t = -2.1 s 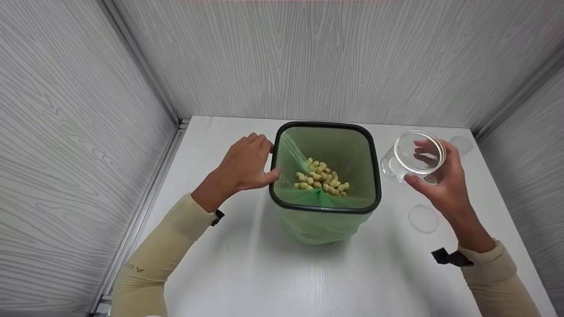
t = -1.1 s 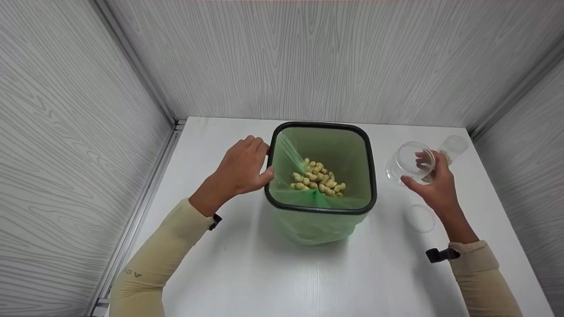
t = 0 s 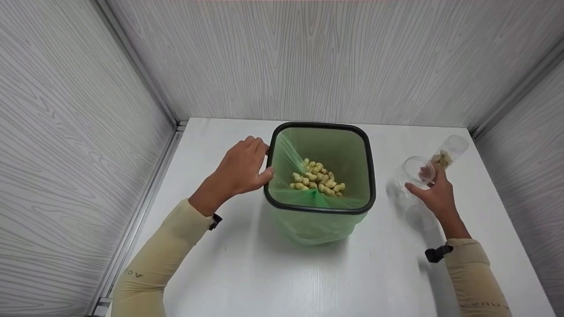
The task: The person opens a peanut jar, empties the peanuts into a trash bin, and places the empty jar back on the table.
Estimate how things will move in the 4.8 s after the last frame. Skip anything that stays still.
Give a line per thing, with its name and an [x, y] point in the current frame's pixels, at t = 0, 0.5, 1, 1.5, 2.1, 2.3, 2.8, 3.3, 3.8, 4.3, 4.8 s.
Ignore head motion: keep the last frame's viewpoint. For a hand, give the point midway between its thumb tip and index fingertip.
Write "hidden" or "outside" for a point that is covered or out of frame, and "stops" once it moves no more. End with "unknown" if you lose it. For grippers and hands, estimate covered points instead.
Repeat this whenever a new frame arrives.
short wide clear jar: [414, 175] [409, 181] [406, 183] stops
right hand: [411, 170] [409, 176] [406, 179] [404, 180] [413, 185] [420, 182] [437, 164] [438, 156] [438, 153] [440, 154] [443, 156]

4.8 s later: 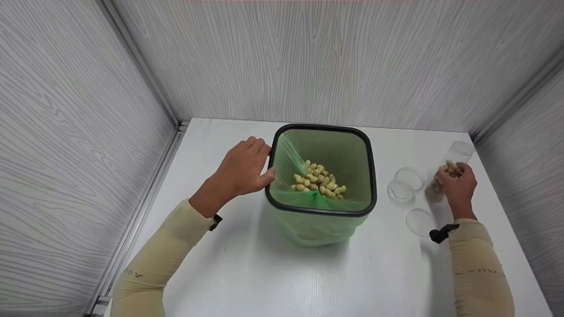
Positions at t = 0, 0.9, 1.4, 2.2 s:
tall narrow clear peanut jar: [450, 168] [451, 161] [450, 150] [441, 140]
small clear screw lid: [462, 150] [459, 138] [455, 125] [441, 110]
right hand: [444, 161] [443, 153] [440, 144] [432, 134]

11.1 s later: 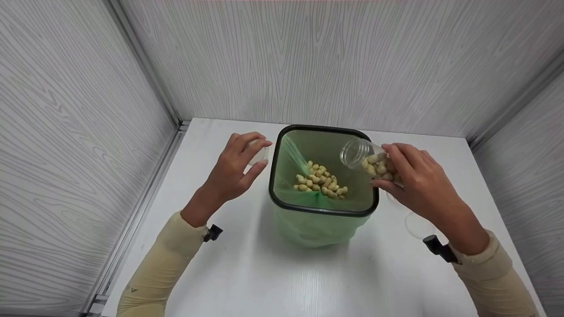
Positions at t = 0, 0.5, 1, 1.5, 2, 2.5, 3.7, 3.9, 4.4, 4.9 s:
tall narrow clear peanut jar: [374, 162] [385, 161] [397, 164] [402, 166] stops
small clear screw lid: [258, 155] [246, 167] [244, 181] [241, 195] [239, 210] [238, 214] stops
left hand: [265, 149] [253, 161] [251, 177] [246, 191] [240, 206] [240, 211] [241, 194] [240, 189] [242, 176] [250, 169]
right hand: [373, 163] [383, 162] [396, 164] [401, 166] [399, 167] stops

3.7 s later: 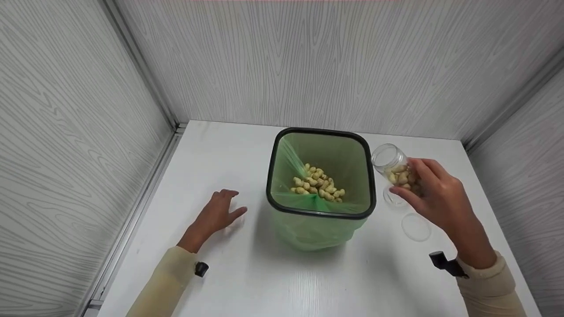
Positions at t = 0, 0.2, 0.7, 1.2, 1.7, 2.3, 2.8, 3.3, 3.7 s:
tall narrow clear peanut jar: [399, 172] [398, 172] [397, 172] [397, 173] [395, 173] [394, 171] [392, 168] [388, 162] [384, 159]
left hand: [238, 197] [237, 192] [240, 179] [247, 171] [257, 166] [263, 166] stops
right hand: [396, 172] [395, 171] [395, 172] [395, 173] [394, 173] [393, 173] [390, 168] [388, 161] [384, 157]

